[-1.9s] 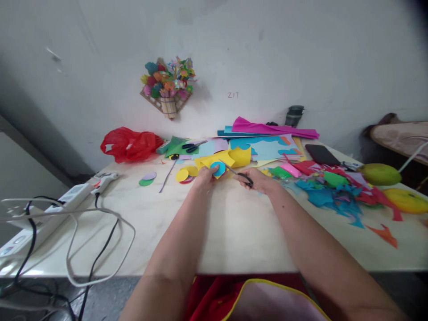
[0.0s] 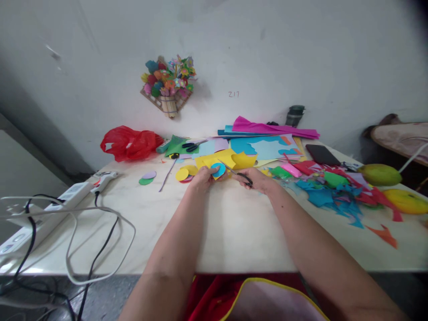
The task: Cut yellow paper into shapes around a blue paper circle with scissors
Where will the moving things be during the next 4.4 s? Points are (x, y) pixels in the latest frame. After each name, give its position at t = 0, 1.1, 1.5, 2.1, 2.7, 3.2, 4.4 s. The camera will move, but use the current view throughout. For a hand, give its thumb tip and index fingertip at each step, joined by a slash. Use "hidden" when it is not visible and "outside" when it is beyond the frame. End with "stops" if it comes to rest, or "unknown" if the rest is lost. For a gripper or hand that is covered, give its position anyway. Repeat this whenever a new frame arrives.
left hand: (223, 167)/(218, 168) (226, 167)/(218, 171) (224, 168)/(219, 170) (223, 171)/(219, 173) (223, 172)/(221, 173) (221, 174)/(219, 175) (221, 176)/(219, 178)
right hand: (231, 179)/(239, 182) (232, 179)/(239, 181) (232, 180)/(239, 183) (231, 181)/(241, 184) (231, 182)/(243, 184) (232, 182)/(240, 185) (238, 184)/(240, 187)

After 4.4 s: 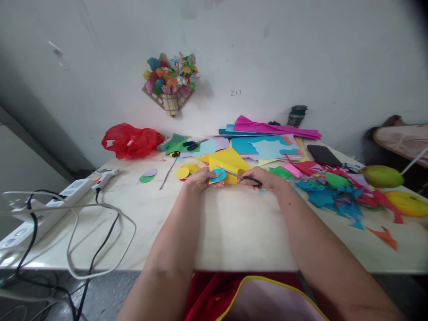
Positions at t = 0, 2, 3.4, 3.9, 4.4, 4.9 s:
black-handled scissors: (245, 178) hidden (260, 173) (260, 173) (260, 173) (253, 169)
blue paper circle: (218, 175) (222, 170) (228, 170) (228, 166) (224, 165) (217, 164)
yellow paper sheet: (226, 162) (226, 159) (229, 155) (229, 151) (226, 153) (226, 161)
left hand: (222, 175)/(219, 176) (228, 167)/(224, 171) (234, 167)/(231, 167) (234, 162)/(231, 164) (230, 162)/(225, 166) (223, 161)/(218, 162)
right hand: (239, 184)/(241, 186) (234, 164)/(238, 173) (231, 170)/(236, 169) (230, 165)/(236, 165) (227, 168)/(232, 170) (255, 175)/(256, 172)

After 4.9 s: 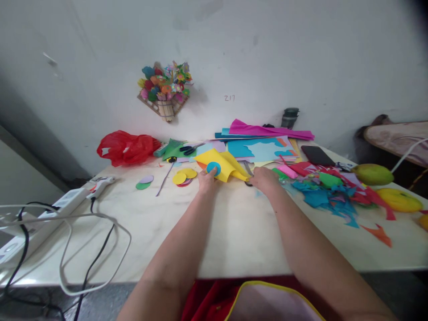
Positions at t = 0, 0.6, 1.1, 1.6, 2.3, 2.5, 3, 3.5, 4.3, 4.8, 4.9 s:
black-handled scissors: (249, 172) (249, 173) (258, 164) (240, 172) (241, 178) (241, 178) (241, 179) (238, 177) stops
right hand: (251, 178)/(253, 175) (252, 181)/(252, 177) (263, 170)/(262, 166) (233, 173)/(238, 176) (235, 177)/(240, 184) (235, 178)/(240, 184) (235, 178)/(239, 184) (232, 176)/(237, 182) (224, 175)/(233, 181) stops

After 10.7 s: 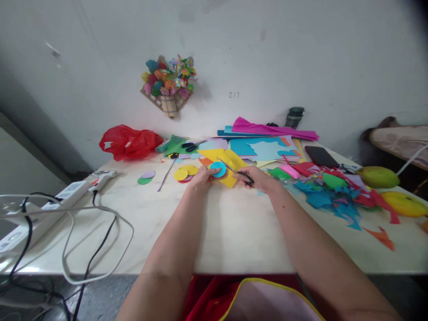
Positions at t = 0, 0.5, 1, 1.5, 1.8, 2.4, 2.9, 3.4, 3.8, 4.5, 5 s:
black-handled scissors: (240, 175) (240, 175) (241, 175) (241, 175) (240, 175) (239, 175) (239, 175) (240, 175) (239, 175) (243, 167) (240, 164)
blue paper circle: (218, 169) (219, 170) (219, 171) (216, 168) (217, 168) (218, 169) (217, 169) (216, 169) (218, 170) (221, 171) (227, 176)
left hand: (223, 169)/(220, 167) (226, 171)/(221, 167) (225, 172)/(220, 167) (221, 170)/(219, 167) (222, 170)/(219, 168) (224, 171)/(219, 169) (221, 171)/(218, 169) (220, 171)/(219, 168) (222, 172)/(220, 169) (227, 175)/(222, 173) (233, 181)/(230, 180)
right hand: (229, 178)/(239, 180) (228, 177)/(239, 181) (230, 178)/(240, 180) (229, 177)/(239, 181) (228, 176)/(239, 180) (228, 177)/(239, 181) (227, 176)/(239, 180) (227, 178)/(238, 181) (228, 178)/(239, 182) (232, 167)/(240, 170) (231, 173)/(235, 165)

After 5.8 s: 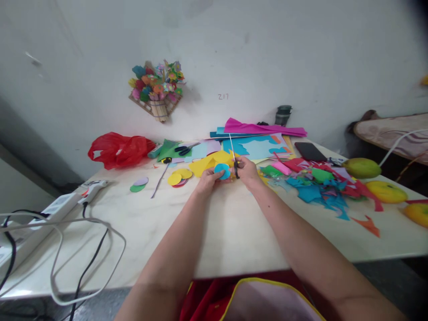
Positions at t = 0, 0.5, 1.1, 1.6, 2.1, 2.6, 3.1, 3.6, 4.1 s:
black-handled scissors: (235, 160) (245, 154) (234, 167) (229, 173) stops
blue paper circle: (222, 171) (211, 161) (210, 165) (211, 167) stops
yellow paper sheet: (214, 161) (223, 160) (221, 179) stops
left hand: (227, 171)/(225, 173) (215, 158)/(213, 162) (216, 163)/(214, 165) (216, 166)/(216, 166) (216, 168)/(214, 169) stops
right hand: (226, 166)/(231, 162) (236, 155)/(239, 154) (224, 168)/(232, 173) (222, 175)/(229, 179) (222, 176)/(228, 180) stops

